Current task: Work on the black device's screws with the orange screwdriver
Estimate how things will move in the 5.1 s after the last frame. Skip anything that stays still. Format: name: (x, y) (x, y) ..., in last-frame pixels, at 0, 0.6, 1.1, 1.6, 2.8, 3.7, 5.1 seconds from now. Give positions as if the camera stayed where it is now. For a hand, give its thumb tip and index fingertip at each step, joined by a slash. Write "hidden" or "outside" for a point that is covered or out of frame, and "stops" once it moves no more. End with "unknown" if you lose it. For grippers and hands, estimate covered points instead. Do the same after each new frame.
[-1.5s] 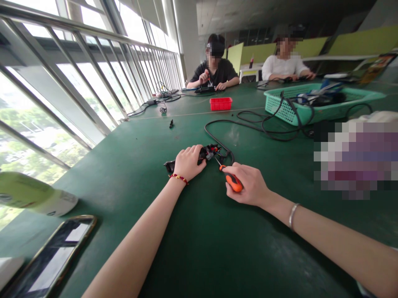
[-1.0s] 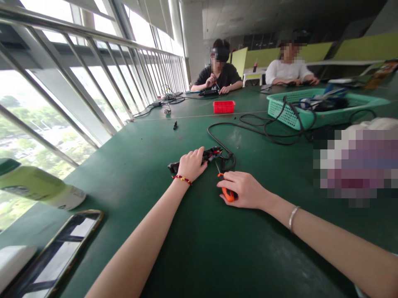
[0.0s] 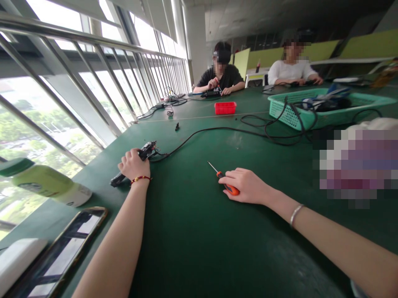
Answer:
black corded device: (137, 161) (136, 160) (200, 154) (204, 156) (207, 153) stops
orange screwdriver: (225, 181) (225, 181) (231, 184) (229, 198) (227, 192) (227, 192) (229, 189)
left hand: (146, 157)/(140, 151) (144, 156)/(141, 150) (200, 159)/(205, 146) (201, 159)/(198, 151) (161, 159)/(165, 156) (203, 164)/(205, 165) (205, 158)/(207, 158)
right hand: (226, 191)/(221, 185) (226, 191)/(220, 185) (226, 192)/(227, 189) (223, 203)/(227, 201) (222, 199)/(223, 195) (222, 200)/(223, 195) (223, 194)/(223, 193)

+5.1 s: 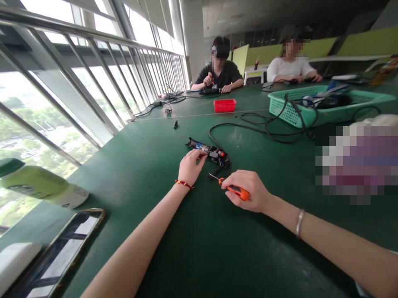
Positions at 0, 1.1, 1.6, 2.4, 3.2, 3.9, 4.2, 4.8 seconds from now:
orange screwdriver: (231, 188) (246, 177) (250, 170) stops
left hand: (205, 156)/(207, 157) (210, 152)/(212, 151) (211, 156)/(212, 153) (215, 168)/(215, 169) (217, 168)/(219, 168) (212, 158)/(215, 156) (216, 156)/(218, 156) (217, 157)/(218, 159)
right hand: (225, 194)/(225, 192) (239, 177)/(244, 188) (245, 164)/(246, 180) (245, 162)/(246, 178) stops

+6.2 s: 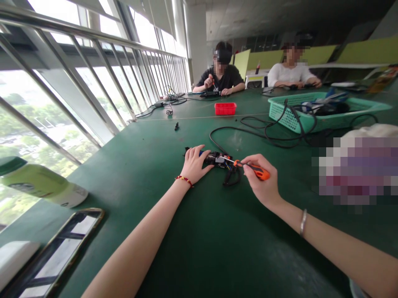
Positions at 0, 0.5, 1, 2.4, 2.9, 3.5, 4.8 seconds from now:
orange screwdriver: (249, 168) (246, 169) (246, 169) (246, 163) (245, 165) (247, 167) (240, 173)
right hand: (244, 166)/(241, 166) (242, 167)/(241, 169) (240, 168)/(245, 162) (243, 167)/(249, 158) (242, 169)/(247, 159) (242, 167)/(249, 166) (237, 178)/(237, 174)

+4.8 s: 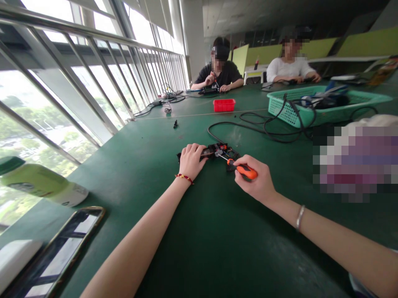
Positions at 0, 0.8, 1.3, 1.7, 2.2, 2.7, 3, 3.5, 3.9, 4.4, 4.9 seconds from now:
orange screwdriver: (239, 168) (240, 172) (236, 171) (237, 172) (236, 167) (236, 169) (235, 168) (234, 168) (234, 171) (231, 173) (233, 174)
right hand: (237, 173)/(237, 169) (237, 173)/(239, 167) (234, 176)/(235, 168) (234, 177)/(233, 166) (234, 175)/(235, 164) (234, 174)/(236, 163) (234, 174)/(235, 163) (233, 175)/(233, 166) (232, 176)/(231, 166) (230, 179)/(229, 167) (229, 179)/(228, 170)

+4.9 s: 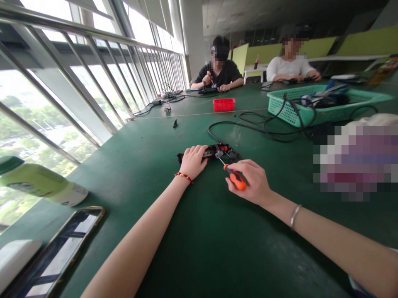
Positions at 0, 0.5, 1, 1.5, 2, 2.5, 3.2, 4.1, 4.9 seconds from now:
orange screwdriver: (233, 174) (232, 172) (235, 174) (237, 175) (243, 171) (245, 169) (244, 167) (243, 167) (240, 165)
right hand: (229, 178)/(228, 170) (231, 177)/(230, 167) (231, 176)/(230, 169) (232, 176)/(231, 173) (238, 171)/(238, 173) (240, 167)/(239, 170) (238, 167)/(241, 161) stops

